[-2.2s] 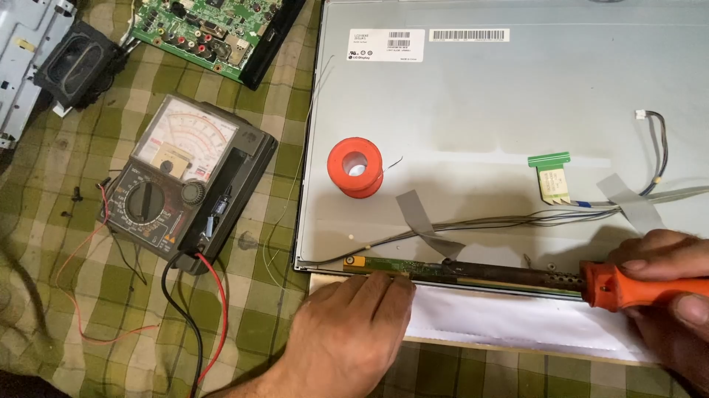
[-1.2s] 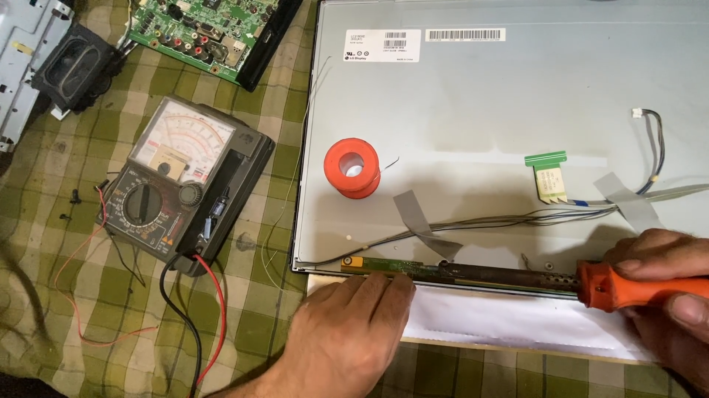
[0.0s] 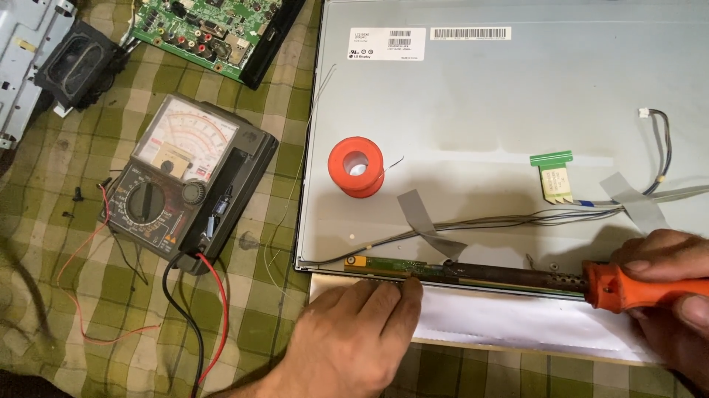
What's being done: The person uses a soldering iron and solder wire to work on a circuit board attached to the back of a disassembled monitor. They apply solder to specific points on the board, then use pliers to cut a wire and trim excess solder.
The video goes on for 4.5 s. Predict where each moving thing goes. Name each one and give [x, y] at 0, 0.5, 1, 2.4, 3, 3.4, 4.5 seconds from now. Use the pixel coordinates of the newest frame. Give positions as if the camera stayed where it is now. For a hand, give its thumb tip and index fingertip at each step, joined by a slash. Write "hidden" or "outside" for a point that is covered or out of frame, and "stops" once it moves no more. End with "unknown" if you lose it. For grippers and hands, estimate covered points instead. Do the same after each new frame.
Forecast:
orange soldering iron: [623, 289] [623, 289] [622, 290] [622, 290] [623, 289] [627, 286] outside
thin bare wire: [269, 265] [269, 266] [268, 264] [268, 263] [269, 264] [267, 262] [249, 320]
long silver foil cover flap: [555, 326] [554, 325] [553, 326] [553, 325] [555, 326] [553, 323] [630, 370]
right hand: [682, 292]/[640, 270] [684, 294]/[637, 269] [683, 299]/[637, 272] [685, 302]/[637, 271] [683, 295]/[637, 270] [671, 284]/[642, 265] outside

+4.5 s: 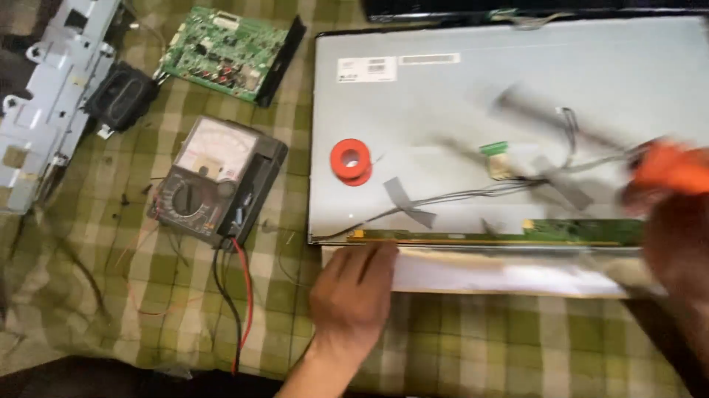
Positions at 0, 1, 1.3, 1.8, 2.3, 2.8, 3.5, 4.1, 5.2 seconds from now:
orange soldering iron: [659, 164] [562, 212] [569, 218] [557, 219] stops
long silver foil cover flap: [532, 273] [550, 280] [551, 291] [551, 280] [543, 277] stops
left hand: [386, 249]/[393, 246] [402, 247]/[398, 259] [398, 256]/[400, 259] stops
right hand: [703, 200]/[650, 202] [576, 210]/[558, 200] [588, 212]/[562, 205] [575, 209]/[552, 204] stops

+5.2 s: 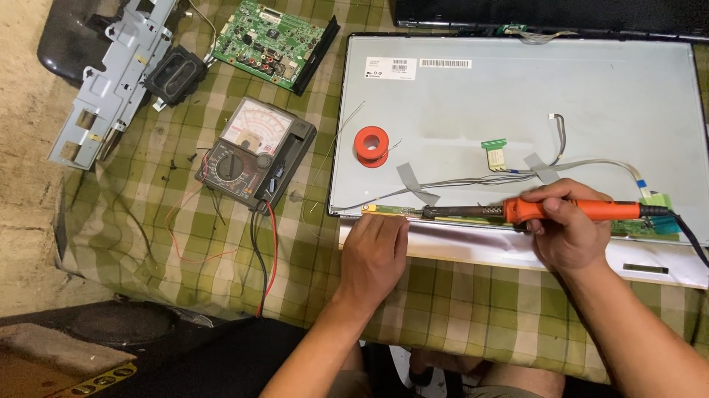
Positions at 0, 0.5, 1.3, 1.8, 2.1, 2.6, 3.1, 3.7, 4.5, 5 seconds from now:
orange soldering iron: [534, 210] [534, 209] [535, 210] [536, 207] [536, 208] [540, 206] outside outside hidden hidden
long silver foil cover flap: [516, 247] [516, 247] [517, 247] [516, 246] [517, 245] [520, 246] [524, 254] [544, 259] [571, 265] [543, 260]
right hand: [548, 202]/[531, 198] [548, 203]/[531, 199] [549, 202]/[531, 198] [551, 202]/[535, 196] [552, 201]/[534, 195] [557, 199]/[538, 196] outside outside outside unknown

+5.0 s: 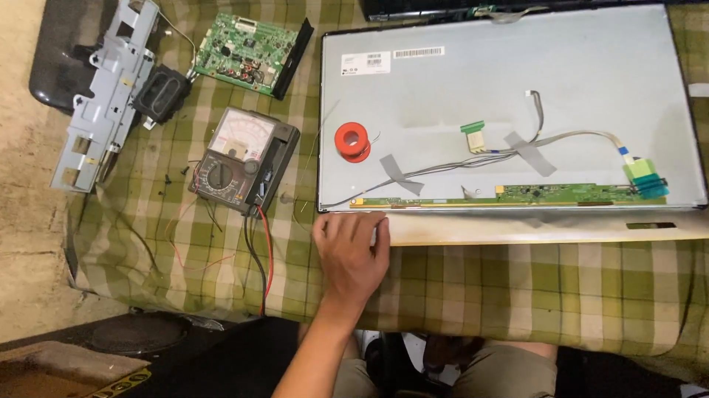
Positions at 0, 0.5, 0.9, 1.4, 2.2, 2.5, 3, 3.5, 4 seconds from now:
yellow-handled cutting pliers: outside [658, 132] [435, 242] [440, 239] [429, 231] [425, 230] stops

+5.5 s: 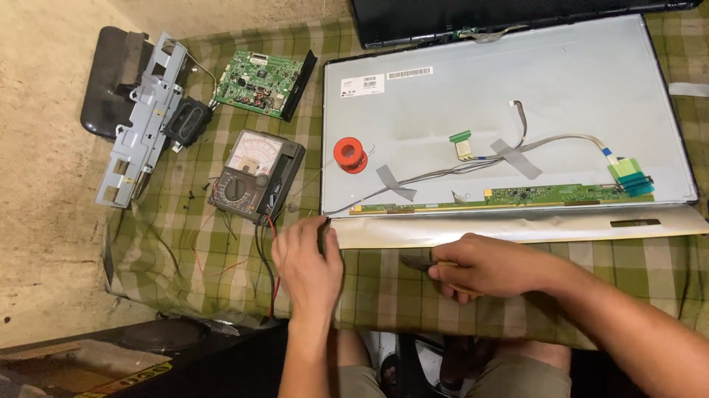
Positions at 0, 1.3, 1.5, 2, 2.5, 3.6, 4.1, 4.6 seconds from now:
orange soldering iron: hidden hidden hidden hidden hidden outside outside [633, 78]
yellow-handled cutting pliers: [428, 268] [425, 267] [424, 267] [423, 266] [423, 265] outside outside hidden
left hand: [331, 230]/[327, 221] [375, 201]/[379, 192] [391, 213]/[388, 201] [399, 202]/[401, 196] [399, 207]/[402, 202] [357, 183]/[340, 157] [358, 177]/[348, 134] [368, 164]/[354, 121]
right hand: [440, 273]/[448, 291] [434, 276]/[445, 291] [433, 276]/[446, 293] [435, 278]/[446, 291] [435, 278]/[446, 291] outside unknown

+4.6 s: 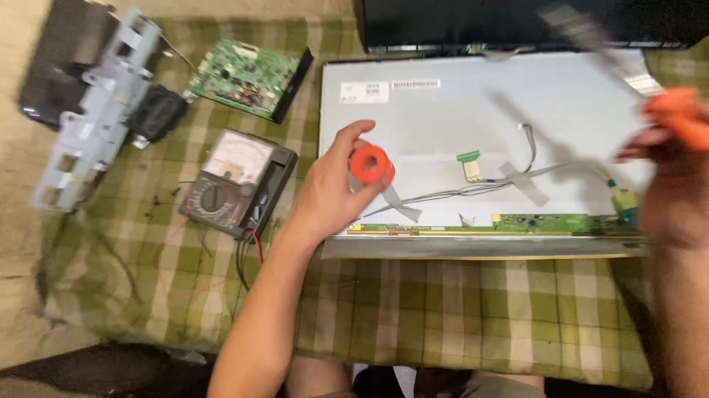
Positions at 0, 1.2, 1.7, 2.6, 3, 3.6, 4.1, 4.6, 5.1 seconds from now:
orange soldering iron: [670, 111] [534, 198] [532, 198] [528, 201] [528, 201] [528, 200] [528, 200] [533, 201] [542, 194]
orange solder wire spool: [371, 167] [385, 219] [394, 220] [394, 221] [394, 221] [394, 221] [395, 220] [377, 173] [366, 181]
left hand: [384, 178]/[370, 129] [392, 239]/[389, 214] [401, 234]/[393, 214] [398, 235]/[392, 216] [397, 234]/[391, 215] [398, 235]/[391, 215] [399, 234]/[392, 214] [382, 186]/[369, 166] [395, 220]/[392, 218]
right hand: [682, 155]/[657, 116] [552, 186]/[536, 189] [544, 187]/[532, 187] [542, 188]/[529, 189] [545, 188]/[530, 190] [544, 187]/[531, 190] [544, 188]/[529, 190] [552, 188]/[535, 189] [565, 179]/[546, 188]

